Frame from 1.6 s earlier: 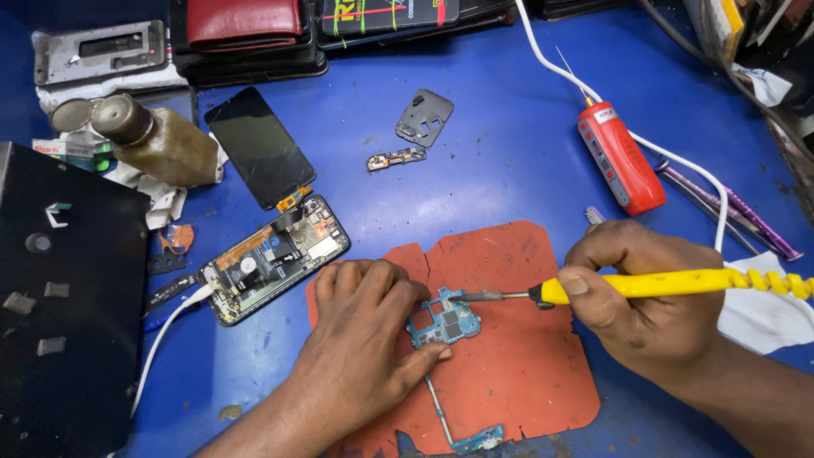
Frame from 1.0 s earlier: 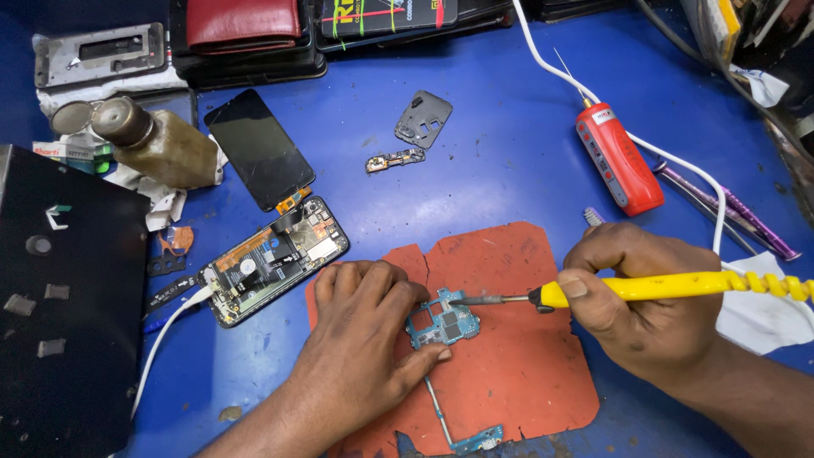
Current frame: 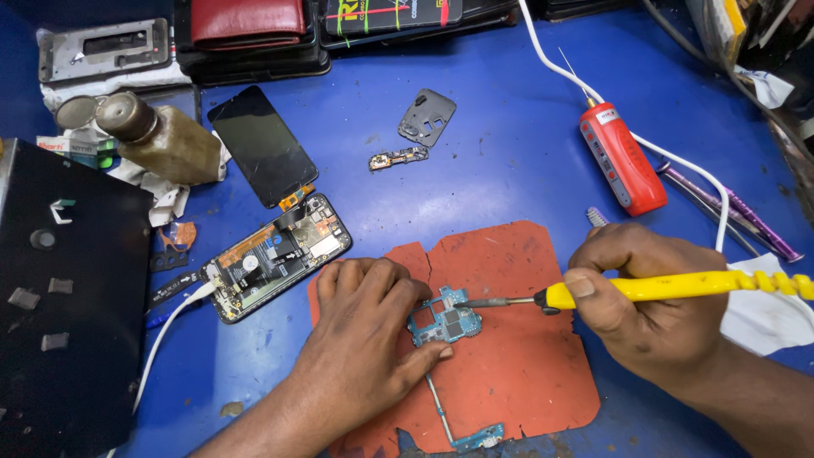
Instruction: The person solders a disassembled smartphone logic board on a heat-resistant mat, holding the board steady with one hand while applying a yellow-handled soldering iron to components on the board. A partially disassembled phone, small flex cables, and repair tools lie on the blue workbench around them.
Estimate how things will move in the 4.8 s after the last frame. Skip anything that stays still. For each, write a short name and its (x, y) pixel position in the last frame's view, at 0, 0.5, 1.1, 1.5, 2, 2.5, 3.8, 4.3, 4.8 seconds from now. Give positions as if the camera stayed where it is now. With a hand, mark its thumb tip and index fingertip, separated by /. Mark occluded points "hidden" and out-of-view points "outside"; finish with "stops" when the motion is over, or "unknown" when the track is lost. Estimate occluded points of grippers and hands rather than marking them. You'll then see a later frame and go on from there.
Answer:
yellow-handled soldering iron: (632, 289) (640, 280) (662, 282) (662, 324) (641, 329) (619, 328) (641, 354) (633, 351) (628, 348)
blue smartphone logic board: (445, 324) (444, 324) (456, 330) stops
left hand: (442, 352)/(420, 300) (441, 350)/(419, 297) (418, 335)/(464, 299) (441, 342)/(448, 309) (440, 342)/(445, 315) (434, 326)/(442, 302) (432, 318)/(433, 301) stops
right hand: (569, 270)/(584, 279) (585, 258)/(594, 271) (618, 272)/(621, 281) (605, 310)/(613, 310) (578, 320)/(586, 324) (525, 335)/(549, 330) (573, 330)/(583, 335) (562, 328)/(576, 334) (560, 325)/(572, 331)

